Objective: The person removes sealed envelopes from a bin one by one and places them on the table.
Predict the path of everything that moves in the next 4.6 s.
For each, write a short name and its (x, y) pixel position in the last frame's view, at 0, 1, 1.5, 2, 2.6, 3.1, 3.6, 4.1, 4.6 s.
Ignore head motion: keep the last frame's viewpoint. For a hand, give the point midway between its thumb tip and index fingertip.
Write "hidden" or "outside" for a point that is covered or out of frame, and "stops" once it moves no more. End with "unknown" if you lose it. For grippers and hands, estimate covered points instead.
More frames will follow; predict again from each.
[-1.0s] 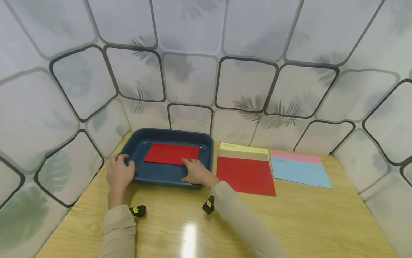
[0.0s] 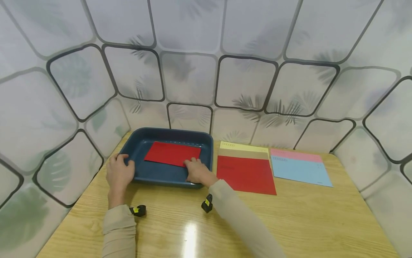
right hand: (185, 172) (186, 174) (188, 171) (189, 172) (188, 170) (190, 170) (188, 163) (193, 152) (195, 153)

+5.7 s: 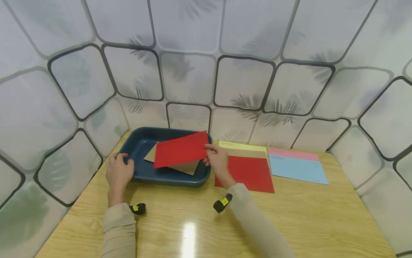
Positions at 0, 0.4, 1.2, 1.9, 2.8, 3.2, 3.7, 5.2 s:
red envelope: (182, 150) (187, 147) (213, 148) (235, 149) (257, 149) (268, 152) (285, 155) (303, 162)
right hand: (206, 148) (214, 145) (240, 150) (262, 154) (284, 155) (296, 156) (312, 162) (334, 173)

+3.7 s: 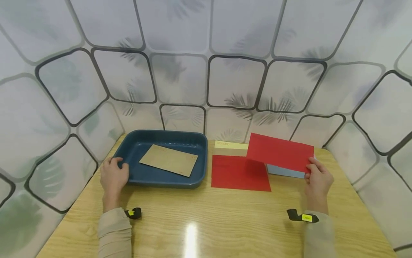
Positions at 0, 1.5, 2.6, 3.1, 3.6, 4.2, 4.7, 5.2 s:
red envelope: (280, 153) (298, 160) (300, 171) (300, 173) (298, 173) stops
right hand: (306, 160) (329, 170) (331, 175) stops

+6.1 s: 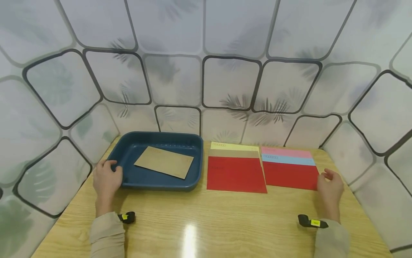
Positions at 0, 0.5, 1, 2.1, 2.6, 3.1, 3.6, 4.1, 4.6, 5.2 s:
right hand: (324, 172) (318, 168) (315, 168) (300, 164) (294, 163) (283, 161) (262, 161) (241, 164) (217, 168) (193, 172)

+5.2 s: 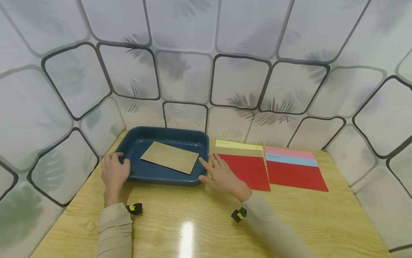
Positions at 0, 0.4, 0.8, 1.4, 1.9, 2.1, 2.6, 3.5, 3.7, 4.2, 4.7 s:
right hand: (200, 168) (192, 167) (186, 166) (186, 166) (190, 173) (190, 173) (190, 170) (188, 174) (189, 173) (189, 165) (188, 155)

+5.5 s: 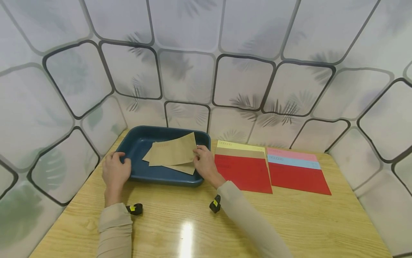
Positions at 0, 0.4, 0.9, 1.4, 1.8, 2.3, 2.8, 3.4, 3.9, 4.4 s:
brown paper envelope: (173, 151) (173, 152) (183, 148) (193, 148) (205, 150) (220, 154) (239, 156) (273, 160) (296, 166) (307, 179)
right hand: (194, 153) (196, 150) (207, 146) (220, 149) (232, 151) (247, 156) (267, 161) (302, 167) (326, 176) (338, 188)

